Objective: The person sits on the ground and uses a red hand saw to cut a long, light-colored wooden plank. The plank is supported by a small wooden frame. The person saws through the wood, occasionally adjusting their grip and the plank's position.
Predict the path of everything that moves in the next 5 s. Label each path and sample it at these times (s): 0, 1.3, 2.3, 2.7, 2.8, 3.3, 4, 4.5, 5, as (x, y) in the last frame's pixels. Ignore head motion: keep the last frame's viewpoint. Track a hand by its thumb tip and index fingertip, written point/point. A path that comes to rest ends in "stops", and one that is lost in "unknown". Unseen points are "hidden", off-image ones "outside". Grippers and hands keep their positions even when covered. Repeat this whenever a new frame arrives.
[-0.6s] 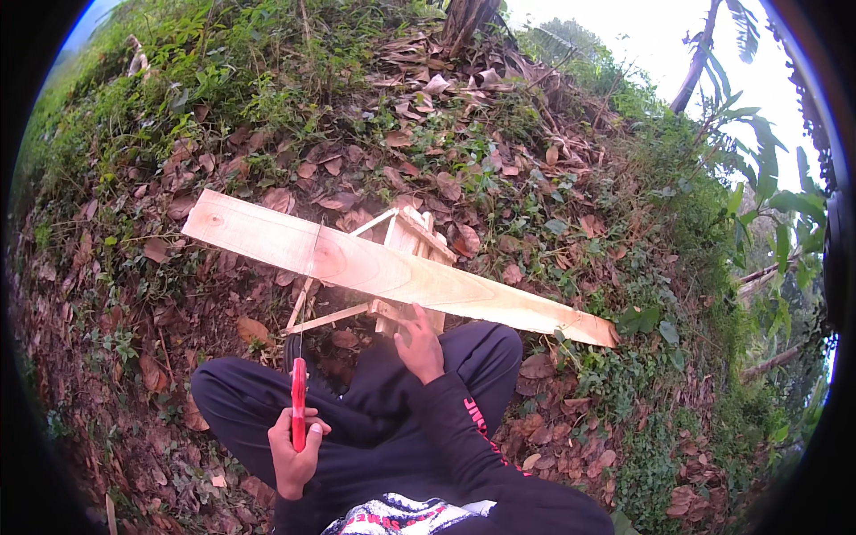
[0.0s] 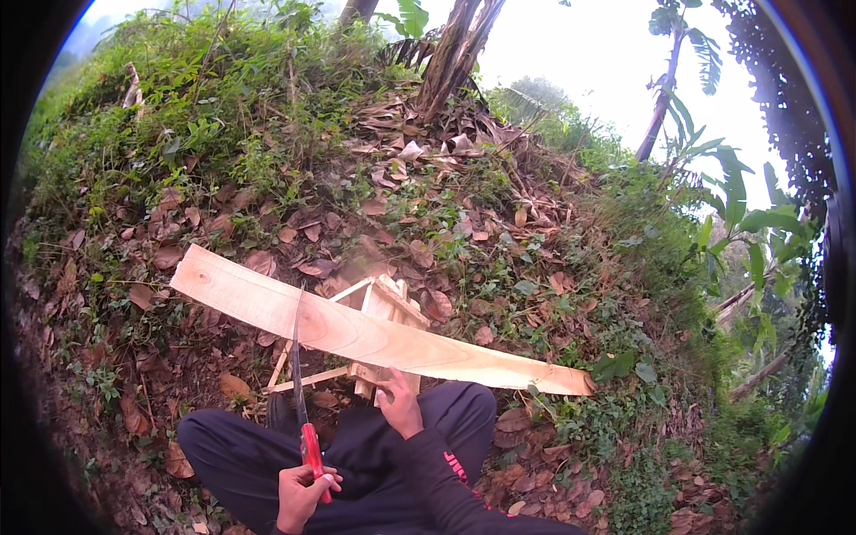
red-handled hand saw: (301, 401) (326, 210) (348, 194) (345, 193) (337, 189) (336, 183) (347, 176) (302, 183) (181, 249)
left hand: (328, 477)/(335, 475) (373, 117)/(370, 131) (390, 131)/(383, 131) (392, 129)/(383, 126) (378, 122)/(371, 115) (381, 116)/(363, 113) (392, 107)/(369, 109) (311, 110)/(302, 96) (166, 354)/(156, 332)
right hand: (380, 392)/(381, 383) (378, 397)/(377, 384) (366, 403)/(367, 388) (366, 402)/(367, 387) (365, 404)/(366, 388) (389, 361)/(381, 359) (321, 240)/(304, 272) (360, 236)/(342, 242) (333, 340)/(345, 304)

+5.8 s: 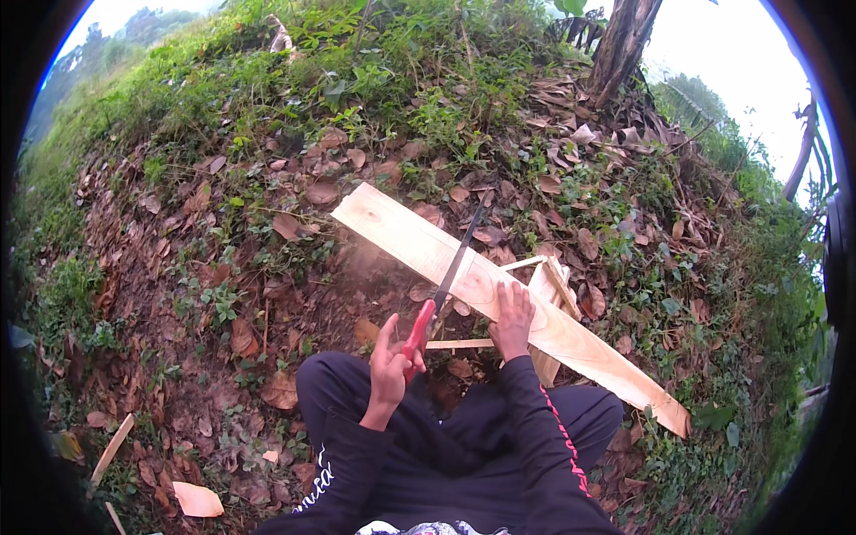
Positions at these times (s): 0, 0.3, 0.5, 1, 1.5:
red-handled hand saw: (447, 281) (439, 288) (445, 288) (454, 293) (448, 301)
left hand: (407, 357)/(411, 325) (420, 341)/(427, 336) (424, 342)/(426, 329) stops
right hand: (495, 322)/(501, 283) (477, 323)/(499, 287) (499, 285)/(513, 276) (501, 274)/(504, 279) (494, 262)/(494, 281)

